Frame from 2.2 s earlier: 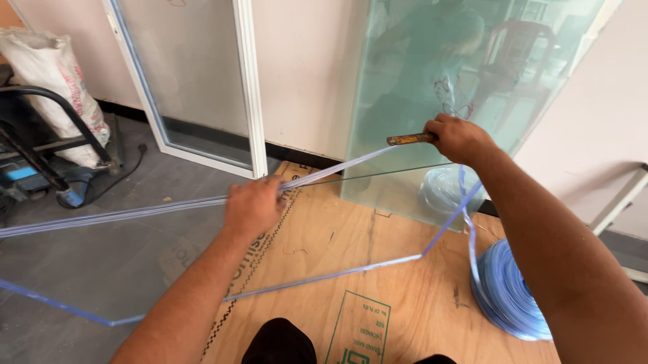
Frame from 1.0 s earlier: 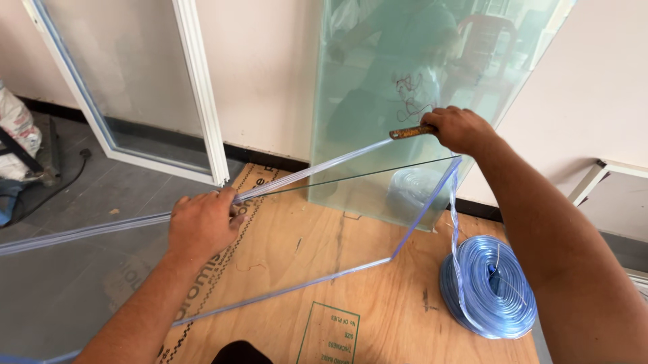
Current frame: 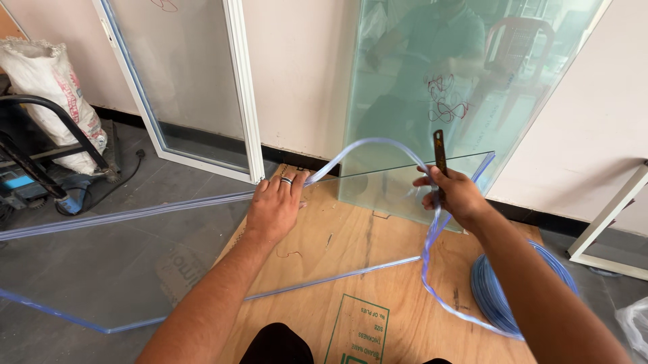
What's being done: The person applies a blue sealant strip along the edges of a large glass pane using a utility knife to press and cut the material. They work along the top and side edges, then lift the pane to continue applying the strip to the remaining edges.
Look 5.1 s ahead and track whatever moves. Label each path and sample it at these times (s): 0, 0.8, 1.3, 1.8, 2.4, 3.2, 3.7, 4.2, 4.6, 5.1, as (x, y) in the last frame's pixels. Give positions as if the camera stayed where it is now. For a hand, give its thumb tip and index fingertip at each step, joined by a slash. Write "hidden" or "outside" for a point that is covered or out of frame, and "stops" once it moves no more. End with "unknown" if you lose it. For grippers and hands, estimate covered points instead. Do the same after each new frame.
rusty flat cutting blade: (440, 155) (413, 140) (400, 162) (377, 172) (345, 174) (347, 174) (344, 167) (348, 165) (353, 162) (354, 163)
blue sealant strip: (339, 157) (352, 177) (304, 190) (287, 191) (258, 189) (261, 188) (278, 179) (257, 181) (239, 181) (231, 182)
clear rectangular glass pane: (243, 243) (242, 246) (241, 248) (227, 251) (198, 257) (199, 249) (194, 246) (193, 250) stops
left hand: (302, 203)/(301, 172) (325, 205)/(320, 188) (230, 228)/(219, 216) (188, 230)/(175, 216) (178, 224)/(172, 196) (208, 218)/(201, 182) (241, 208)/(231, 179) (213, 211)/(202, 169) (127, 223)/(111, 194) (83, 226)/(56, 188)
right hand: (435, 167)/(421, 170) (413, 163)/(411, 156) (412, 173)/(417, 171) (391, 182)/(394, 179) (359, 187)/(364, 185) (358, 184)/(364, 181) (358, 178)/(361, 175) (357, 177)/(366, 176) (359, 175)/(369, 172) (362, 175)/(373, 174)

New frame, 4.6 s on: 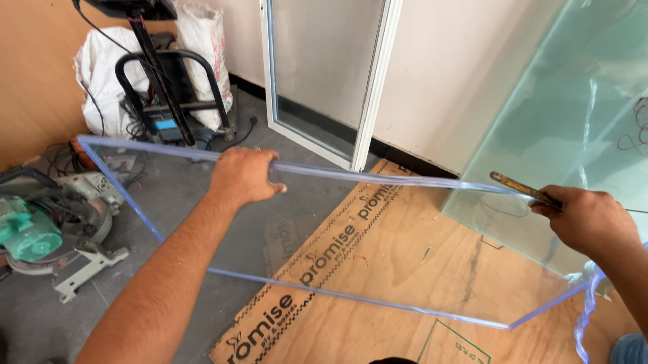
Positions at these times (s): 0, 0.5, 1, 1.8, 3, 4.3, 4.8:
rusty flat cutting blade: (525, 190) (525, 191) (522, 184) (532, 187) (542, 199) (554, 207) (529, 205)
blue sealant strip: (395, 180) (389, 180) (407, 175) (401, 177) (389, 186) (390, 190) (406, 191)
clear rectangular glass pane: (329, 241) (332, 240) (343, 234) (338, 235) (332, 244) (333, 243) (338, 240)
left hand: (282, 194)/(272, 162) (245, 186)/(237, 146) (250, 195)/(245, 143) (215, 193)/(213, 142) (167, 185)/(161, 143) (137, 177)/(123, 139) (205, 198)/(195, 147)
right hand: (533, 207)/(543, 206) (537, 207)/(547, 210) (534, 199)/(540, 197) (541, 203)/(549, 200) (548, 216)/(556, 209) (559, 221)/(560, 217) (537, 222)/(546, 219)

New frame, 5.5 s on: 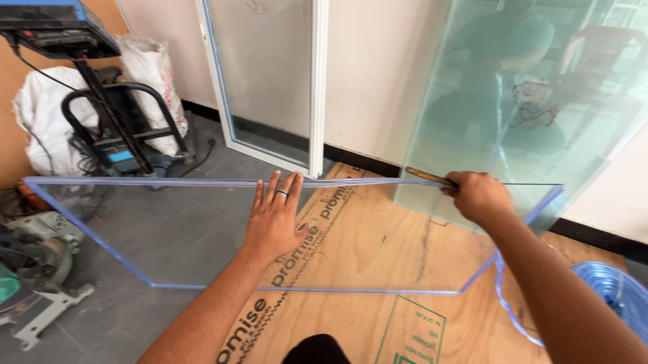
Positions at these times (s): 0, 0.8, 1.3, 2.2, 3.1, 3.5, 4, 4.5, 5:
rusty flat cutting blade: (430, 177) (443, 167) (461, 186) (513, 167) (546, 172) (523, 166) (527, 164) (530, 180) (542, 175)
blue sealant strip: (359, 181) (402, 184) (418, 192) (435, 185) (463, 193) (470, 192) (477, 189) (489, 194) (492, 193)
clear rectangular glass pane: (304, 238) (333, 250) (329, 246) (333, 247) (337, 246) (335, 257) (344, 247) stops
left hand: (306, 229)/(297, 174) (349, 237)/(353, 180) (376, 208)/(370, 173) (390, 214)/(382, 186) (410, 215)/(423, 173) (441, 227)/(436, 191) (435, 211)/(452, 171) (468, 219)/(470, 183) (470, 219)/(455, 187)
right hand: (444, 189)/(448, 186) (455, 187)/(457, 178) (476, 201)/(471, 201) (508, 172)/(509, 169) (565, 188)/(569, 200) (542, 177)/(542, 177) (544, 177)/(542, 174) (548, 191)/(543, 193) (556, 189)/(555, 193)

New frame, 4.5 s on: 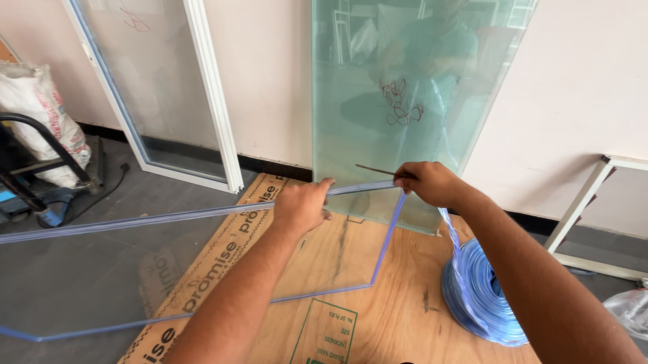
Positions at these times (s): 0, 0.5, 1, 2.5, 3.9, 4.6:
rusty flat cutting blade: (385, 172) (393, 165) (398, 173) (394, 174) (399, 178) (393, 171)
blue sealant strip: (349, 189) (353, 188) (369, 189) (310, 194) (322, 186) (319, 186)
clear rectangular glass pane: (197, 266) (200, 263) (215, 260) (240, 248) (257, 241) (253, 240)
left hand: (332, 217)/(332, 181) (336, 216)/(323, 186) (357, 216)/(355, 175) (377, 205)/(372, 176) (390, 177)/(385, 171) (389, 177)/(386, 170)
right hand: (399, 180)/(400, 182) (402, 177)/(408, 181) (414, 182)/(412, 182) (404, 180)/(404, 174) (404, 198)/(408, 194) (402, 191)/(403, 184)

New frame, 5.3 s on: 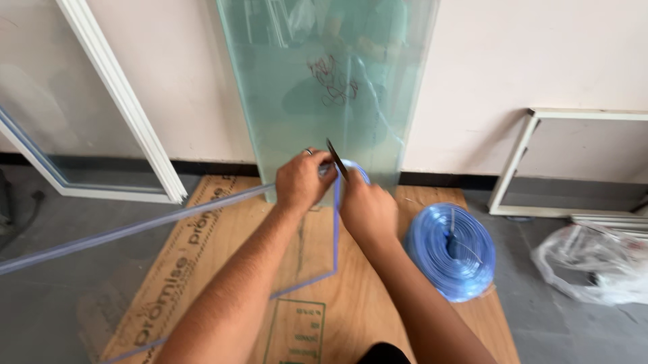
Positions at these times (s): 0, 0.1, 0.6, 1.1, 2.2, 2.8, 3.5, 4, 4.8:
rusty flat cutting blade: (337, 160) (335, 157) (337, 170) (332, 154) (341, 170) (321, 160) (322, 162) (321, 161) (317, 157)
right hand: (351, 184)/(352, 179) (345, 176)/(348, 173) (355, 196)/(358, 184) (345, 180)/(350, 179) (356, 189)/(359, 185) (344, 176)/(349, 178) (344, 185)/(348, 186) (345, 184)/(347, 185) (335, 189)/(341, 180)

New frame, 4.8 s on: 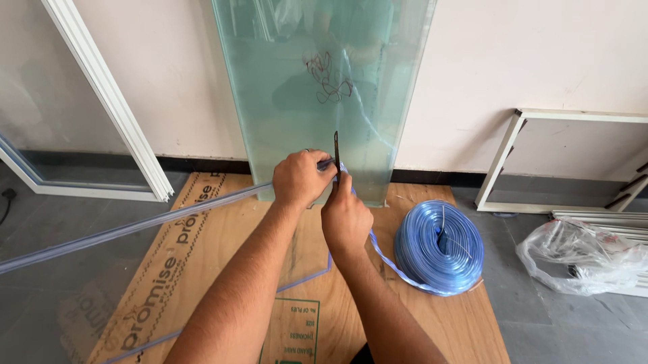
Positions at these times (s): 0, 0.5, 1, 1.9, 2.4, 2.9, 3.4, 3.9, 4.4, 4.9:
rusty flat cutting blade: (337, 158) (336, 157) (344, 155) (360, 153) (376, 179) (405, 346) stops
blue sealant strip: (253, 190) (253, 189) (253, 192) (257, 189) (256, 186) (255, 183) (214, 202) (191, 206) stops
clear rectangular glass pane: (182, 271) (179, 269) (189, 272) (190, 266) (189, 265) (184, 268) (156, 283) (129, 294) stops
left hand: (334, 166)/(327, 160) (335, 164)/(328, 159) (335, 169)/(329, 160) (324, 190)/(316, 173) (338, 169)/(324, 161) (334, 169)/(322, 158) (292, 193)/(274, 151) (261, 206)/(253, 182) (260, 205)/(251, 182) (258, 203)/(250, 176)
right hand: (337, 187)/(342, 178) (336, 187)/(341, 178) (341, 187)/(347, 176) (343, 168)/(339, 166) (356, 192)/(355, 196) (394, 269)/(407, 267) (330, 148)/(333, 158) (329, 145)/(351, 142) (299, 197)/(276, 170) (334, 184)/(327, 140)

